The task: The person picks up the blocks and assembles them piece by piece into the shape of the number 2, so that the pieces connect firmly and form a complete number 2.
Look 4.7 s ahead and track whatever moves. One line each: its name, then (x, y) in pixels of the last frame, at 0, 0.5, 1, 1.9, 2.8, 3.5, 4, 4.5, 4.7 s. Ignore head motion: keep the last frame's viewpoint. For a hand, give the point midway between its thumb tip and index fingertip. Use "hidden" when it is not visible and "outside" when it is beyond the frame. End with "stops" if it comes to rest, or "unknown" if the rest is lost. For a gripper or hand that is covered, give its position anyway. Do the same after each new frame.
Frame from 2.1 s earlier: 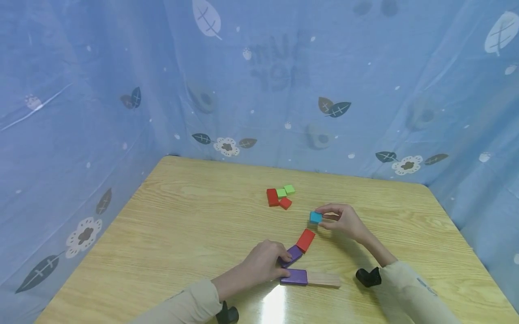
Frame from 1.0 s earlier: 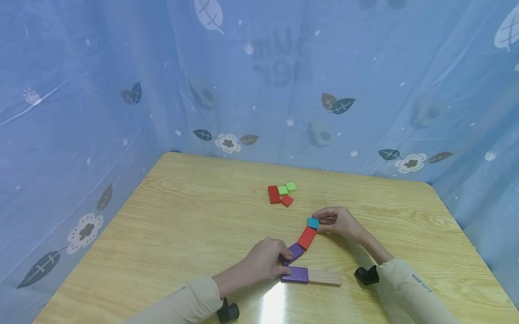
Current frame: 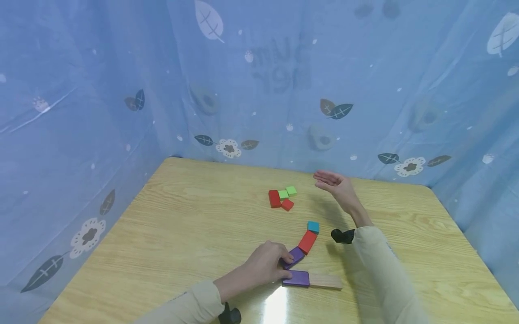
small green square block: (291, 191) (291, 191) (291, 191) (301, 180) (307, 188) (309, 206) (313, 215) stops
right hand: (319, 179) (305, 177) (297, 187) (306, 179) (312, 189) (313, 206) (318, 214) stops

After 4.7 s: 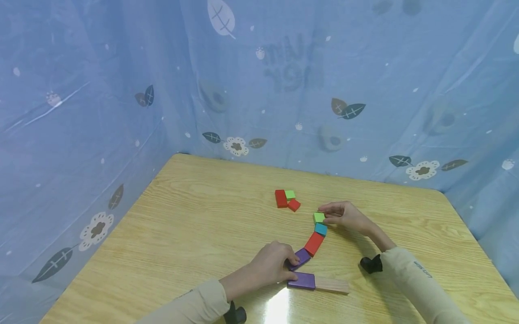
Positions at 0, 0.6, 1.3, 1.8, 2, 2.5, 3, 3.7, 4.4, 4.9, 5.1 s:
small red square block: (294, 205) (294, 205) (294, 205) (294, 205) (294, 205) (294, 205) (294, 207) (295, 204) (310, 194) (311, 200) (311, 203)
right hand: (323, 216) (325, 193) (310, 184) (299, 190) (295, 195) (291, 197) (293, 199) (298, 206) (313, 196) (314, 203) (314, 206)

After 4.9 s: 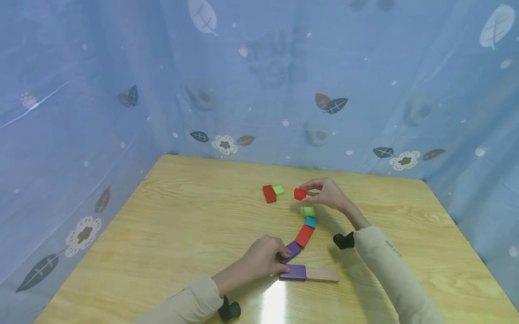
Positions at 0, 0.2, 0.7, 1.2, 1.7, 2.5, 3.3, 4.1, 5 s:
small red square block: (300, 193) (300, 196) (303, 201) (307, 207) (305, 205) (304, 194) (302, 198) (299, 201) (295, 204)
right hand: (303, 197) (303, 199) (306, 203) (310, 210) (309, 207) (308, 196) (307, 200) (304, 202) (299, 203)

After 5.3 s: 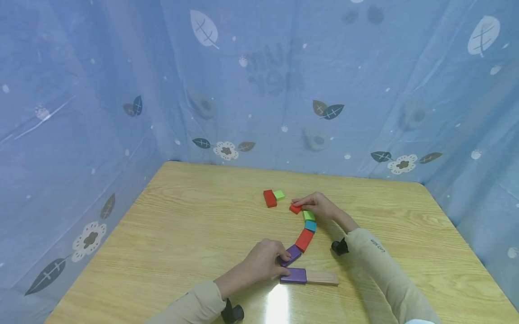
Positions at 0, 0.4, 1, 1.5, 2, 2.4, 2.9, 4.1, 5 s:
right hand: (299, 208) (301, 208) (305, 207) (308, 207) (307, 207) (307, 207) (308, 183) (327, 208) (341, 274)

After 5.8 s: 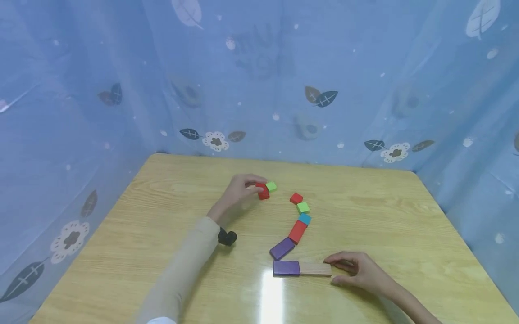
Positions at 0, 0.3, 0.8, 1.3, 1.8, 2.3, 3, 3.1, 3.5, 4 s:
red rectangular block: (263, 191) (263, 191) (262, 190) (261, 189) (257, 194) (262, 194) (279, 197) stops
left hand: (266, 186) (260, 183) (261, 186) (259, 186) (252, 194) (259, 197) (277, 201) stops

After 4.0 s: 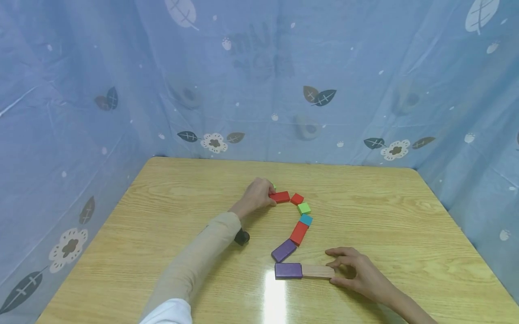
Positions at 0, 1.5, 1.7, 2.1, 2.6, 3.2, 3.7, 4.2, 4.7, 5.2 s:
small green square block: (272, 186) (272, 186) (272, 186) (272, 186) (272, 186) (270, 187) (270, 187) (257, 180) (255, 187) (263, 203)
left hand: (277, 200) (278, 195) (274, 182) (270, 179) (271, 183) (269, 186) (269, 188) (257, 182) (255, 190) (263, 206)

